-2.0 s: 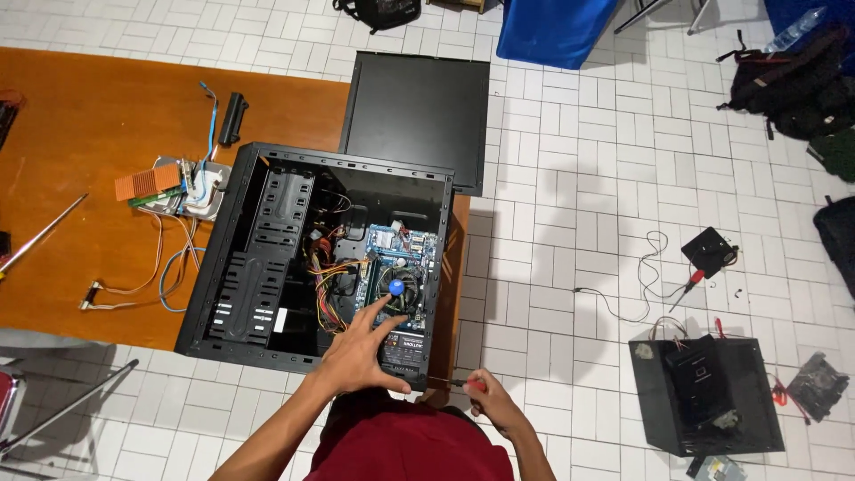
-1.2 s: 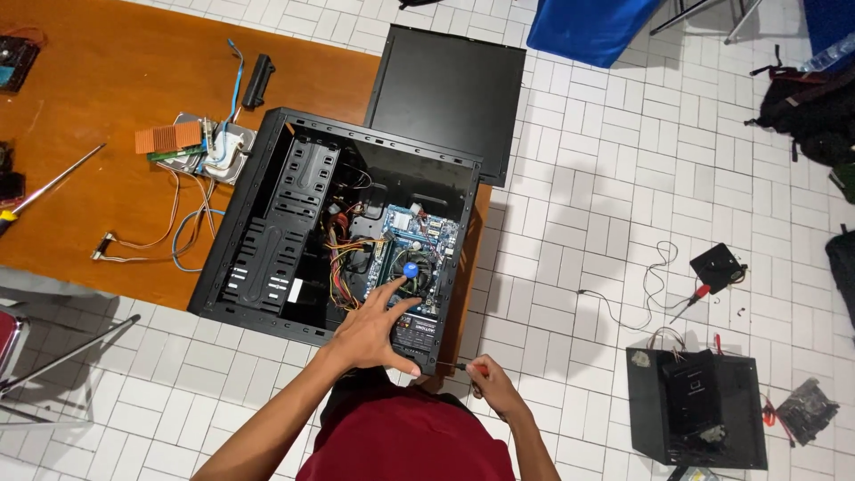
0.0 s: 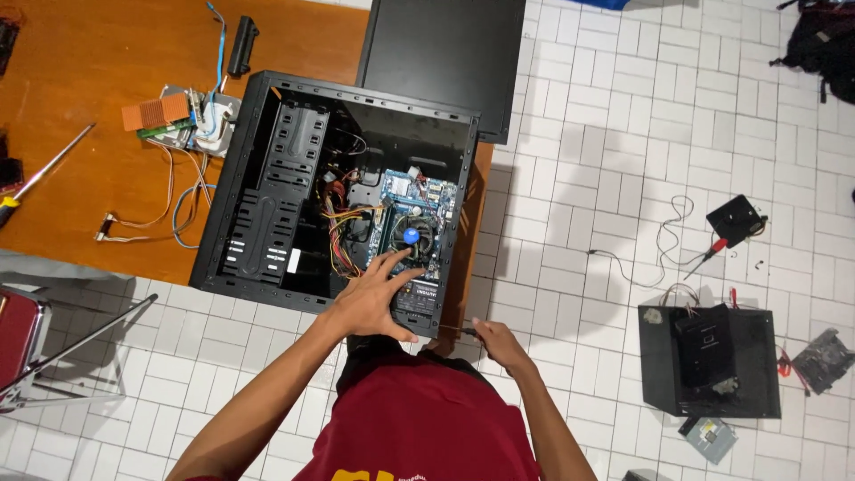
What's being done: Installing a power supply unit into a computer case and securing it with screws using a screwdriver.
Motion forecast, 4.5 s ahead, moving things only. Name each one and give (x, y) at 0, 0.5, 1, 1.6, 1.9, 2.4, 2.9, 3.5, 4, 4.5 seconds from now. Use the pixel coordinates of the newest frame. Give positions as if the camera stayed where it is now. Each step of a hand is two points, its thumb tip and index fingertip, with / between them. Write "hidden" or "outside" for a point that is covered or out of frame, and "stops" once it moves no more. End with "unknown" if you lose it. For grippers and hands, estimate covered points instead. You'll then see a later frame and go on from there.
red-handled screwdriver: (474, 333) (475, 331) (472, 329) (474, 326) (474, 328) (471, 328) (470, 328) (469, 333) (495, 318) (469, 294)
left hand: (416, 345)/(423, 270) (418, 343)/(419, 276) (418, 340)/(419, 276) (419, 342)/(419, 276) (419, 342)/(419, 276) (418, 345)/(418, 277) (416, 345)/(418, 279) (418, 343)/(419, 279) (417, 302)/(407, 279) (414, 299)/(401, 278)
right hand: (474, 320)/(477, 338) (474, 332)/(475, 335) (469, 335)/(471, 332) (470, 328)/(469, 334) (469, 334)/(469, 333) (470, 332)/(466, 341) (463, 332)/(458, 331) (465, 330)/(461, 341) (482, 314)/(480, 311) (446, 291)/(447, 290)

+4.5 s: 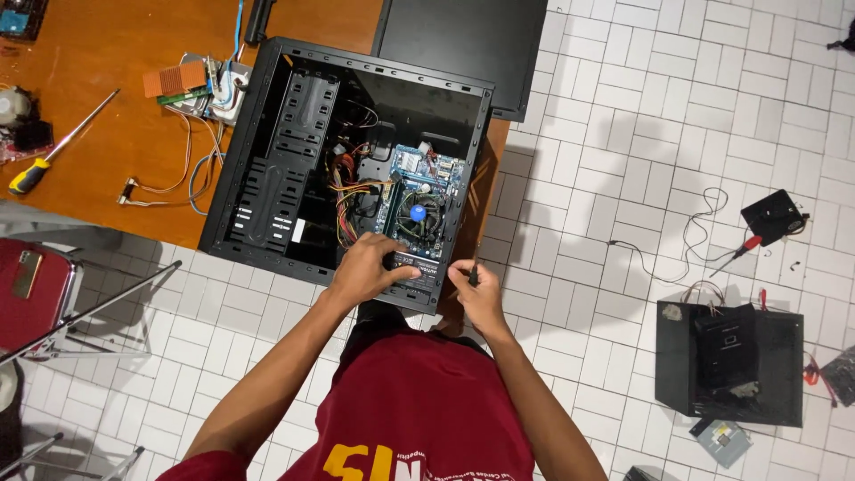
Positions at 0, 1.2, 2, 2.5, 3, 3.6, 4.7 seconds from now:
red-handled screwdriver: (473, 274) (413, 256) (490, 286) (485, 288) (483, 280) (484, 276) (486, 290)
left hand: (416, 275)/(405, 253) (374, 248)/(375, 246) (426, 321)/(427, 256) stops
right hand: (449, 270)/(451, 268) (411, 267)/(416, 256) (488, 296)/(487, 283) (485, 295)/(482, 283) (479, 287)/(474, 279) (481, 279)/(473, 274) (482, 295)/(479, 287)

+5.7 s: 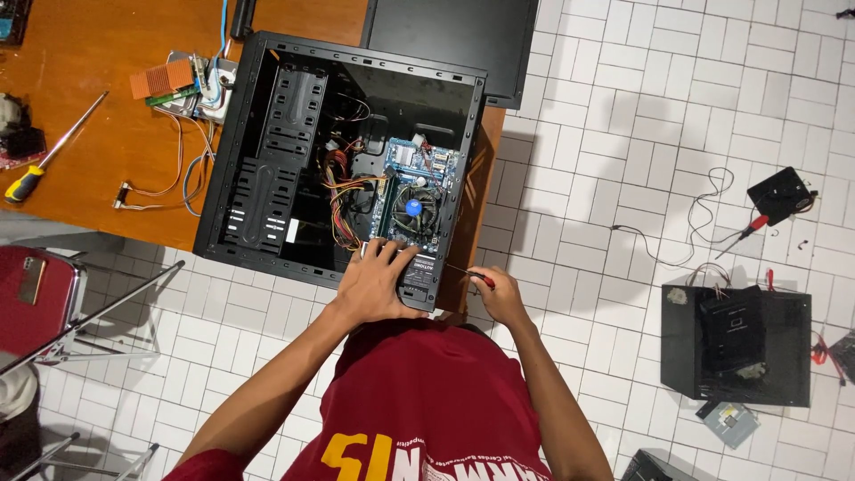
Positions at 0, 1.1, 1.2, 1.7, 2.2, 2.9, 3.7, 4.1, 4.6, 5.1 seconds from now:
red-handled screwdriver: (474, 275) (478, 274) (477, 274) (481, 272) (485, 265) (491, 275) (460, 223) (349, 199) (265, 157) (291, 199)
left hand: (424, 317)/(417, 249) (427, 322)/(419, 254) (426, 321)/(419, 255) (425, 320)/(420, 254) (423, 320)/(421, 252) (426, 317)/(429, 249) (361, 192)/(365, 177) (327, 162)/(340, 147) (261, 156)/(270, 143) (292, 207)/(290, 204)
right hand: (473, 281)/(467, 271) (470, 282)/(473, 271) (469, 281)/(474, 272) (472, 278)/(475, 272) (473, 273)/(478, 271) (477, 275)/(481, 276) (464, 194)/(465, 192) (350, 184)/(366, 179) (329, 177)/(332, 179) (346, 208)/(348, 211)

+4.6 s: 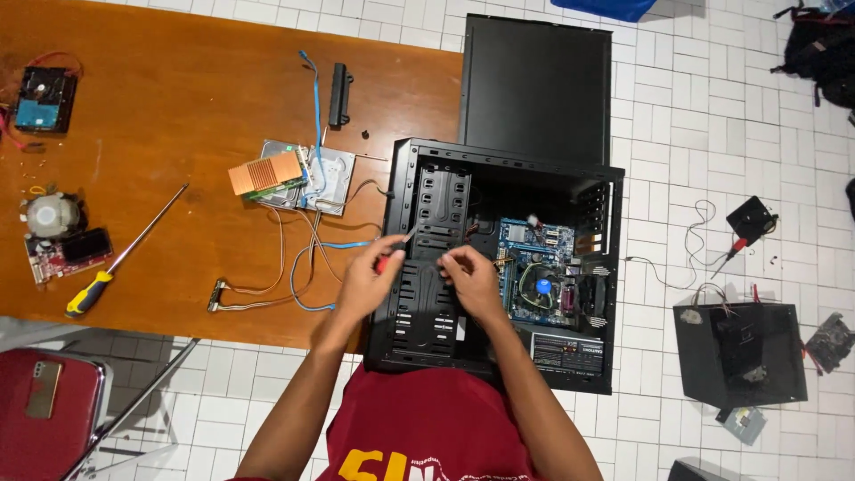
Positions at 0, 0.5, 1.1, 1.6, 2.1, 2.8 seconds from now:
red-handled screwdriver: (395, 250) (355, 268) (379, 281) (359, 267) (363, 266) (367, 281)
left hand: (392, 250)/(397, 234) (360, 277)/(354, 273) (382, 293)/(378, 278) (365, 276)/(362, 258) (372, 276)/(364, 261) (367, 235)/(348, 209)
right hand: (449, 260)/(448, 260) (464, 289)/(464, 290) (454, 297)/(455, 298) stops

